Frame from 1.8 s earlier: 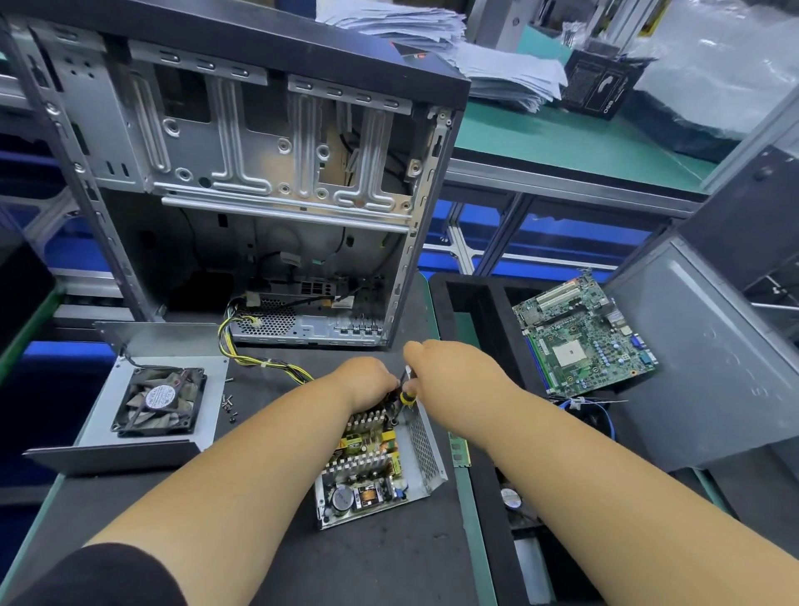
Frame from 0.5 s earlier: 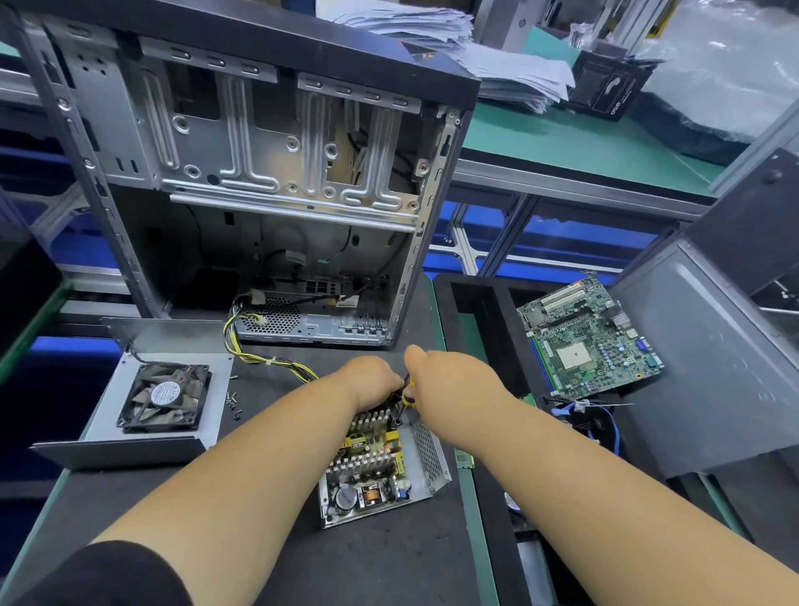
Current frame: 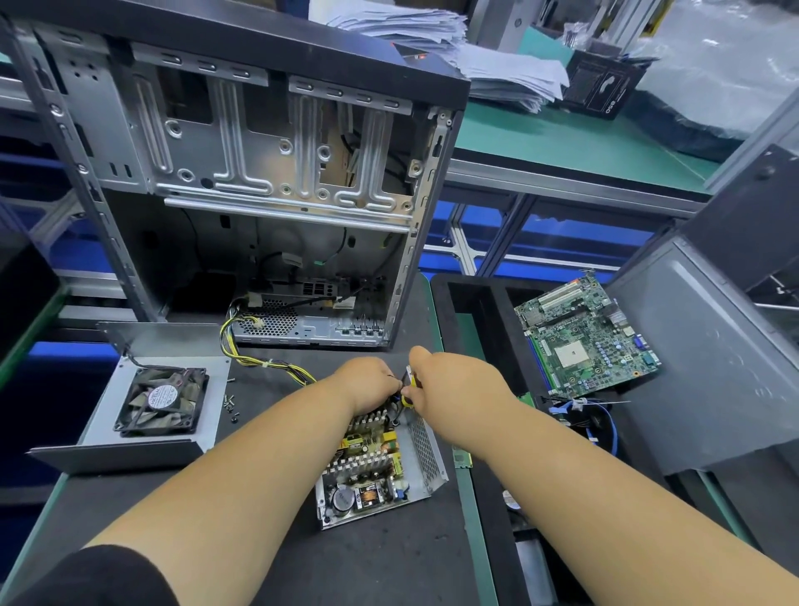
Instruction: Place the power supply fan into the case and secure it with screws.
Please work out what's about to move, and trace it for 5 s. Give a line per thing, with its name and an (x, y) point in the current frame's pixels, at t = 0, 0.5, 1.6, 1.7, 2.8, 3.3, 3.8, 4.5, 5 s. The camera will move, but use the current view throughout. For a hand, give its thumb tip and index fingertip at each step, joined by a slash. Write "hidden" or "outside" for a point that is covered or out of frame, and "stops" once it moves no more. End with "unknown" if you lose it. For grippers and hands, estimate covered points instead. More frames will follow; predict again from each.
yellow and black screwdriver: (408, 395) (461, 363) (319, 330) (316, 328) (322, 326) (313, 313) (315, 330) (393, 345) (400, 368)
open power supply unit with yellow cables: (378, 466) (367, 453) stops
small screw: hidden hidden hidden hidden hidden (199, 324) (208, 329) (287, 341) (333, 339)
left hand: (395, 383)/(391, 389) (363, 341)/(373, 335) (204, 403)/(206, 407) (214, 401)/(220, 404) (224, 402)/(227, 406) (196, 332)/(200, 328) (191, 330)/(204, 326) (272, 341)/(287, 337) (326, 330)/(339, 329)
right hand: (410, 381)/(428, 374) (480, 367)/(482, 373) (326, 369)/(303, 355) (322, 365)/(300, 352) (327, 360)/(307, 345) (340, 318)/(333, 316) (348, 326)/(341, 333) (424, 326)/(418, 343) (418, 375)/(411, 373)

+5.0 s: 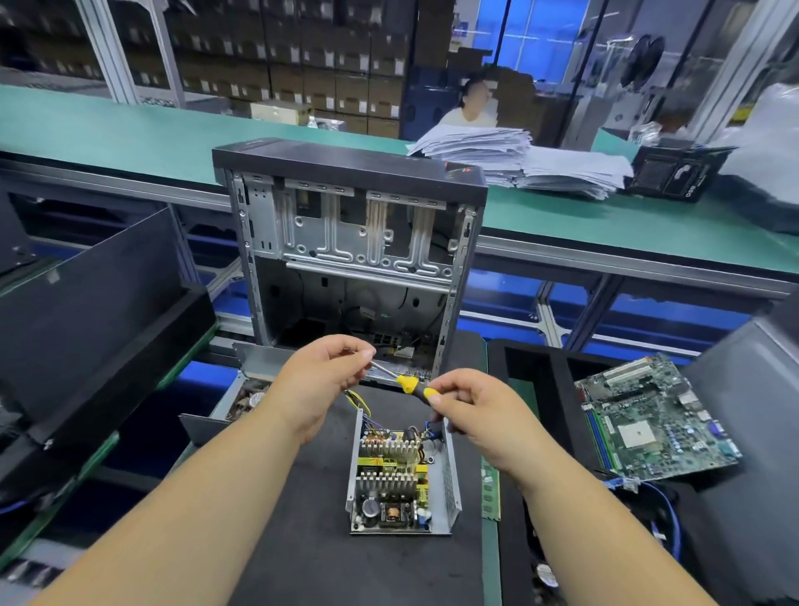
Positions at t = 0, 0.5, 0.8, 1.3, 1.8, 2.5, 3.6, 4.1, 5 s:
yellow and black screwdriver: (416, 387) (439, 400) (451, 401) (462, 410) (492, 404) (525, 414) (430, 405) (428, 397) (453, 401)
open power supply unit with yellow cables: (399, 479) (399, 479) (399, 479) (399, 479) (399, 477) (398, 524) (387, 508) (390, 505) (395, 498)
small screw: (371, 360) (374, 362) (384, 368) (398, 368) (456, 350) (514, 347) hidden hidden hidden
left hand: (367, 352)/(376, 352) (365, 357)/(374, 361) (378, 360)/(387, 377) (395, 357)/(400, 372) (367, 451)/(351, 431) (389, 456)/(408, 454) (337, 444)/(337, 445) (346, 441)/(331, 445) (349, 429)/(335, 433)
right hand: (429, 394)/(424, 393) (455, 406)/(444, 405) (471, 402)/(456, 406) (484, 410)/(464, 419) (501, 412)/(485, 427) (513, 424)/(509, 430) (419, 422)/(417, 424) (416, 417)/(409, 416) (434, 411)/(432, 407)

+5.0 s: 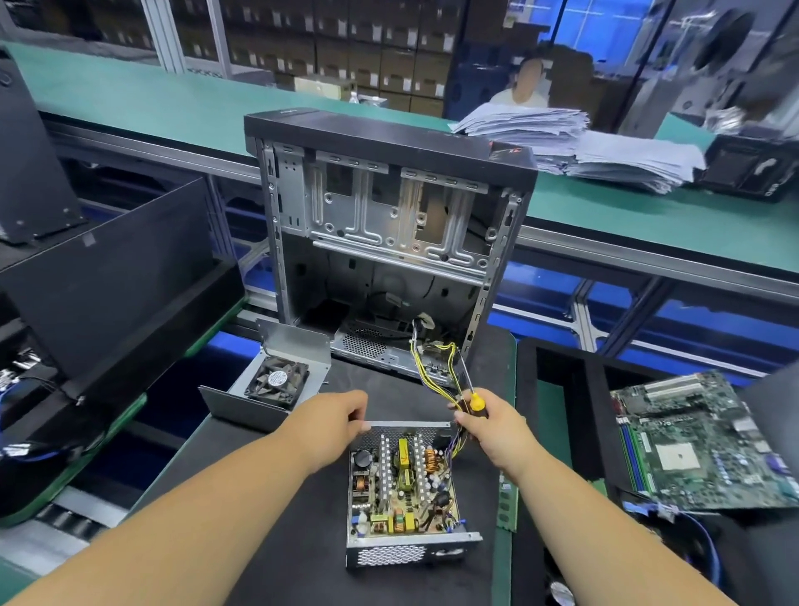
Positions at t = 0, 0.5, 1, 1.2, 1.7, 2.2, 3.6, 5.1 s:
yellow and black screwdriver: (476, 401) (474, 416) (446, 422) (444, 427) (449, 437) (448, 435) (517, 435) (509, 443)
open power supply unit with yellow cables: (406, 495) (403, 496) (402, 498) (402, 499) (402, 502) (404, 506) (416, 474) (415, 472)
left hand: (365, 418)/(350, 421) (368, 419)/(354, 420) (372, 419)/(356, 419) (375, 428)/(368, 424) (376, 501)/(364, 450) (350, 545)/(357, 529) (472, 447)/(466, 419) (445, 445)/(454, 450)
right hand: (455, 410)/(453, 406) (459, 422)/(468, 431) (436, 427)/(442, 435) (435, 433)/(425, 420) (441, 448)/(429, 425) (447, 449)/(432, 422) (511, 470)/(485, 463) (472, 475)/(483, 471)

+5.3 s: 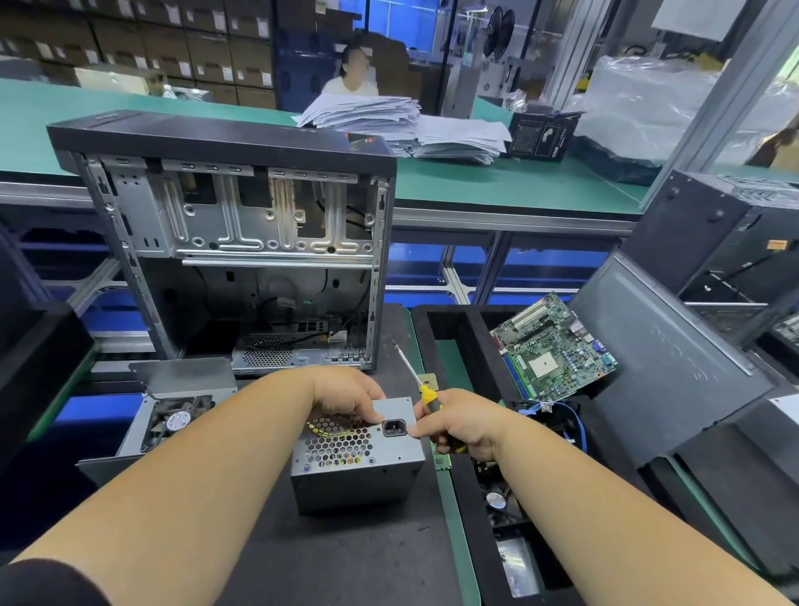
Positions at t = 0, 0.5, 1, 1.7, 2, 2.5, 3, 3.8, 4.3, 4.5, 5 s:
yellow and black screwdriver: (428, 395) (431, 392) (461, 353) (460, 371) (447, 382) (437, 378) (431, 373) (429, 372) (422, 375) stops
small screw: (396, 345) (397, 346) (417, 325) (416, 411) (410, 426) stops
right hand: (408, 436)/(417, 428) (412, 425)/(419, 421) (464, 368)/(473, 354) (454, 361)/(470, 362) (439, 374)/(456, 373) (427, 370)/(445, 364) (430, 369)/(426, 361) (421, 355)/(438, 346) (414, 342)/(425, 345) (403, 333)/(442, 355) (406, 341)/(424, 353)

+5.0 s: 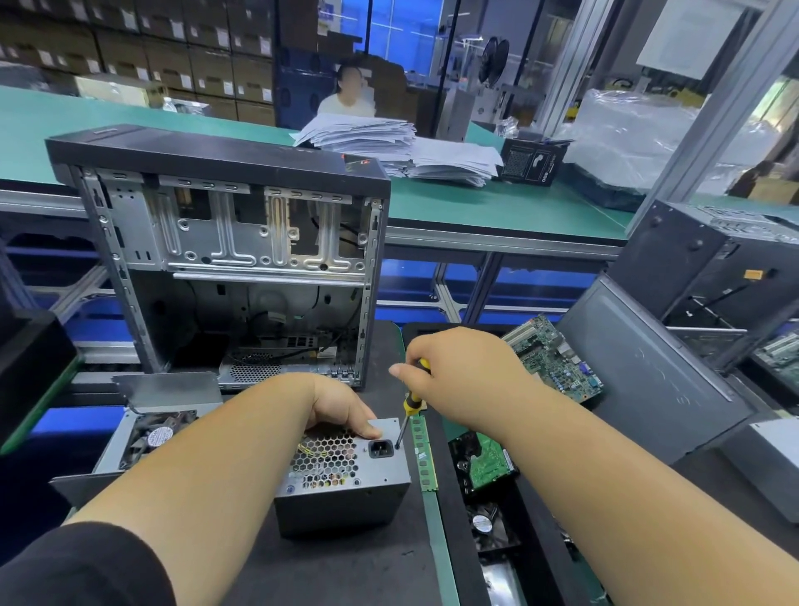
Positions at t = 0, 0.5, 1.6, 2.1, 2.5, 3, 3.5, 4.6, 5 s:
yellow and black screwdriver: (413, 399) (414, 399) (415, 393) (416, 394) (407, 398) (420, 397) (414, 399) (411, 394) (376, 361)
left hand: (374, 438)/(379, 449) (375, 438)/(379, 448) (374, 437)/(378, 449) (375, 437)/(375, 450) (375, 438)/(377, 452) (375, 440)/(377, 453) (375, 441)/(378, 453) (379, 439)/(355, 438) (321, 383)/(316, 383)
right hand: (394, 361)/(412, 374) (398, 358)/(416, 373) (398, 361)/(405, 353) (403, 375)/(428, 371) (398, 377)/(402, 370) (403, 367)/(434, 362) (412, 375)/(413, 371) (400, 366)/(426, 366) (385, 342)/(388, 345)

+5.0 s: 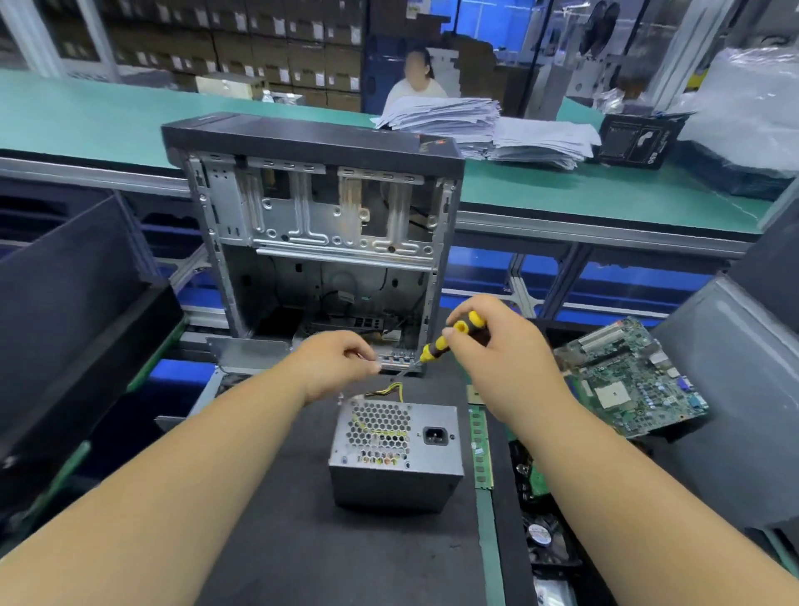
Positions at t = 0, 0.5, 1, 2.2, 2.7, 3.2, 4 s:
yellow and black screwdriver: (437, 347) (332, 346) (329, 334) (366, 306) (394, 305) (442, 328) (468, 375)
small screw: hidden hidden hidden (296, 357) (334, 330) (374, 349) (438, 429)
left hand: (381, 364)/(377, 363) (256, 394)/(260, 396) (272, 401)/(286, 403) (288, 354)/(280, 354) (325, 337)/(332, 333) (369, 349)/(372, 347) (408, 437)/(425, 417)
right hand: (448, 329)/(450, 332) (347, 328)/(342, 329) (343, 319)/(337, 322) (387, 294)/(378, 297) (430, 286)/(417, 289) (478, 309)/(465, 312) (466, 352)/(483, 353)

